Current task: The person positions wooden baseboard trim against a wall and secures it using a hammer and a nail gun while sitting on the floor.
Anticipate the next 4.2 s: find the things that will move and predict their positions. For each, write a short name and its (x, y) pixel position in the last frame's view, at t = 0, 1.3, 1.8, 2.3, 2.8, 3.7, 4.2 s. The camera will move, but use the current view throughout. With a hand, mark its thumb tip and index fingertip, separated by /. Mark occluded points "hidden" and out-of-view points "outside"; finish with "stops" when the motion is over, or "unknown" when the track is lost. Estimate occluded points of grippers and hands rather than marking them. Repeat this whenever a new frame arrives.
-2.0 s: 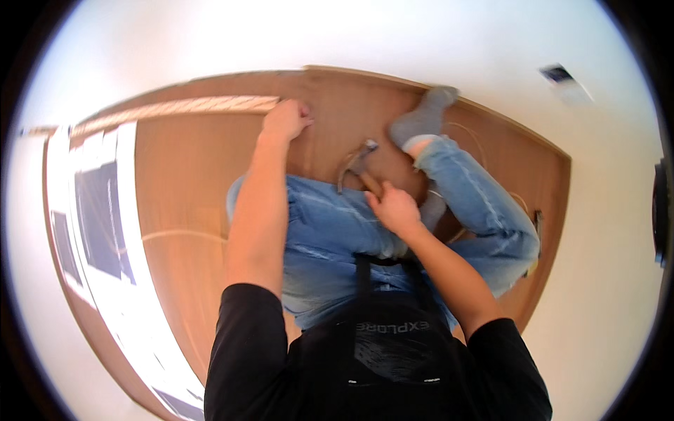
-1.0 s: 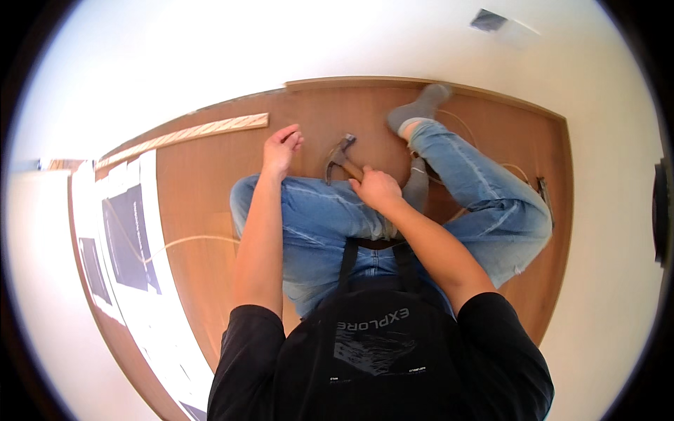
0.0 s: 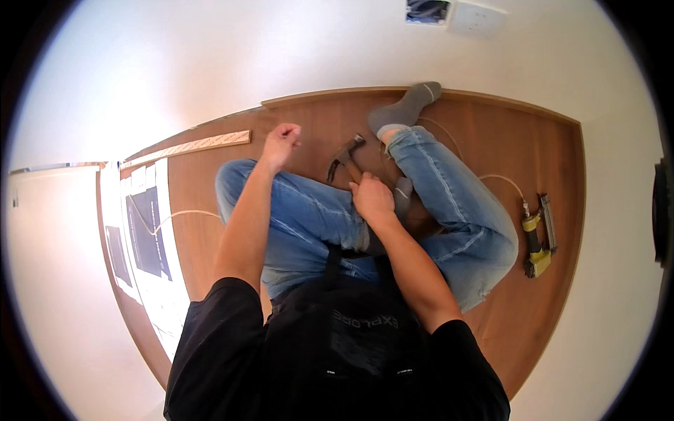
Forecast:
claw hammer with wooden handle: (353, 168) hidden (343, 152) (343, 156) (353, 172) stops
small metal nail: hidden (320, 151) (344, 161) hidden hidden hidden hidden
left hand: (298, 130)/(300, 130) (314, 152)/(316, 157) (343, 155)/(341, 157) (333, 142)/(334, 147) (320, 148)/(323, 150) (321, 149)/(320, 148) (325, 149)/(324, 149)
right hand: (353, 184)/(367, 180) (321, 159)/(318, 165) (344, 159)/(348, 167) (349, 163)/(355, 152) (356, 190)/(369, 178) (353, 186)/(365, 178) (358, 188)/(371, 173)

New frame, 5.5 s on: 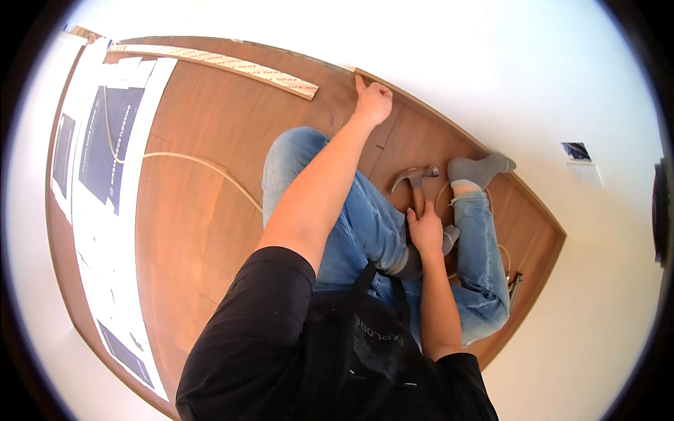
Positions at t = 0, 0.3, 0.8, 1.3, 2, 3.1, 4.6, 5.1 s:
claw hammer with wooden handle: (418, 196) (419, 197) (418, 195) (417, 196) (414, 195) (343, 205) (419, 170) (461, 276)
yellow and black pneumatic nail gun: (514, 283) (514, 283) (514, 283) (514, 283) (514, 283) (506, 300) (390, 390) (396, 392)
left hand: (389, 94)/(386, 93) (416, 105)/(415, 104) (420, 114)/(419, 114) (366, 81)/(364, 82) (359, 87)/(360, 86) (306, 168)/(309, 167) (373, 149)/(375, 146) (450, 235)/(453, 229)
right hand: (411, 210)/(426, 201) (413, 211)/(428, 203) (413, 210)/(427, 204) (410, 210)/(425, 202) (408, 210)/(420, 206) (506, 308)/(512, 307) (383, 385)/(384, 389) (395, 392)/(395, 397)

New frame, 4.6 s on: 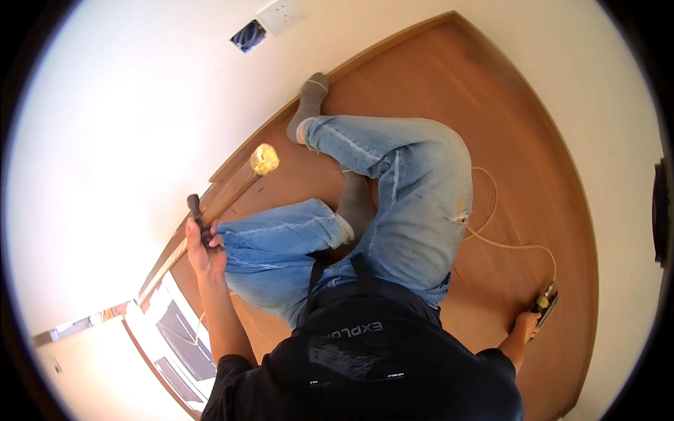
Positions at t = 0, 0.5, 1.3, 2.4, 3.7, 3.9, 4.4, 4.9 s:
claw hammer with wooden handle: (230, 195) (267, 208) (280, 247) (241, 233) (399, 16) outside outside outside
left hand: (189, 225)/(194, 221) (197, 219)/(201, 213) (220, 270)/(223, 269) (243, 292)/(247, 299) (295, 275)/(297, 281) (258, 185)/(260, 194) (294, 136)/(291, 143) (294, 137)/(291, 144)
right hand: (530, 313)/(537, 314) (544, 307)/(552, 310) (290, 258)/(285, 234) (241, 239)/(245, 241) (389, 15)/(393, 15) outside stops

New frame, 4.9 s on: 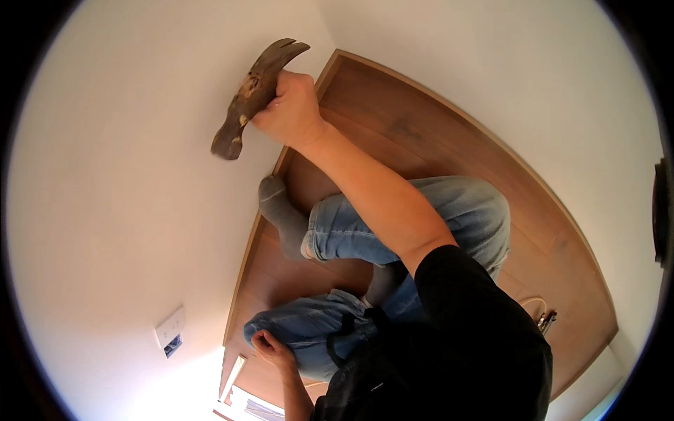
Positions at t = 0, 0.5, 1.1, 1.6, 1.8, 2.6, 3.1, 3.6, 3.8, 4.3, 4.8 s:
claw hammer with wooden handle: (261, 100) (260, 92) (295, 78) (295, 83) (297, 87) (316, 82) (310, 96) (246, 251) (239, 249) (241, 230) (240, 237)
right hand: (248, 104)/(255, 92) (252, 96)/(252, 79) (271, 53)/(273, 49) (273, 54)/(274, 50) (273, 57)/(275, 62) (305, 58)/(308, 62) (297, 62)/(303, 72) (223, 237)/(234, 234) (218, 241)/(230, 238) (219, 221)/(224, 219) (219, 227)/(220, 227)

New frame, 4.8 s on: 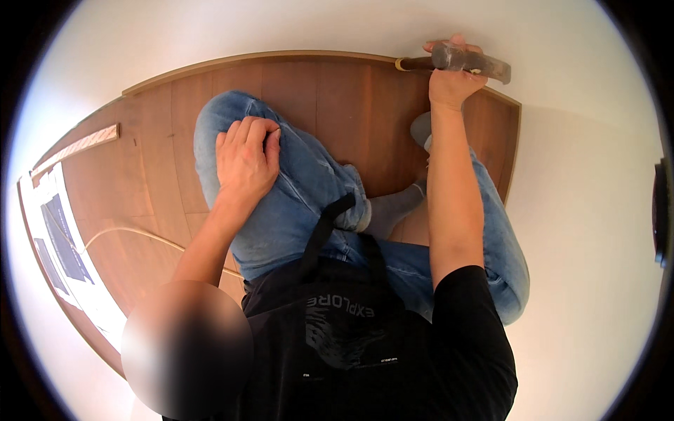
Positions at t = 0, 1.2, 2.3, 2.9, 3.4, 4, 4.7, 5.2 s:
claw hammer with wooden handle: (437, 63) (450, 79) (422, 189) (405, 210) (407, 213) (398, 162) (404, 117) (404, 113)
left hand: (275, 132)/(273, 129) (280, 118)/(284, 113) (377, 69)/(378, 72) (388, 95)/(391, 91) (379, 78)/(381, 76) (372, 70)/(375, 71) stops
right hand: (447, 41)/(449, 43) (462, 56)/(456, 63) (395, 164)/(405, 174) (380, 193)/(385, 193) (381, 191)/(387, 190) (409, 173)/(417, 156) (410, 126)/(420, 110) (412, 125)/(418, 106)

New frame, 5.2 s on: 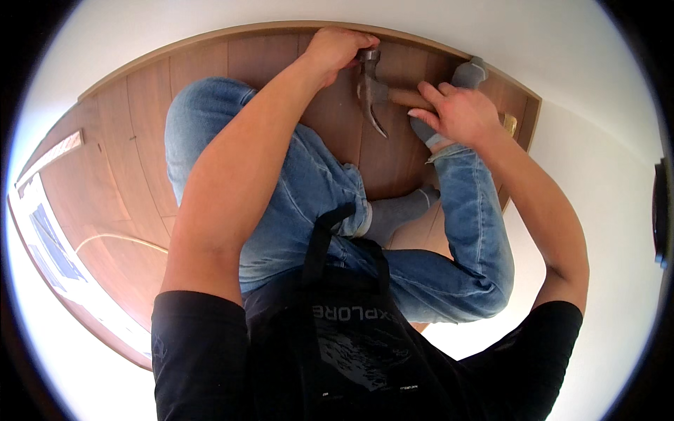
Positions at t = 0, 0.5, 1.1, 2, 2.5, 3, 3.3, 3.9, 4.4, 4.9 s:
claw hammer with wooden handle: (409, 99) (409, 96) (411, 96) (533, 220) (523, 78) (489, 63) (487, 55) (452, 165) (418, 101) (409, 107)
left hand: (371, 38)/(376, 40) (373, 38)/(375, 40) (373, 38)/(376, 39) (322, 45)/(316, 46) (325, 40)/(319, 40) (315, 44)/(311, 45) (328, 37)/(323, 38) (335, 43)/(329, 45) (337, 47)/(331, 47) (337, 48)/(331, 49)
right hand: (417, 115)/(426, 91) (417, 116)/(423, 90) (420, 114)/(426, 90) (518, 218)/(516, 215) (501, 57)/(522, 56) (478, 29)/(490, 46) (474, 29)/(486, 45) (463, 163)/(477, 146) (428, 118)/(442, 100) (421, 116)/(425, 91)

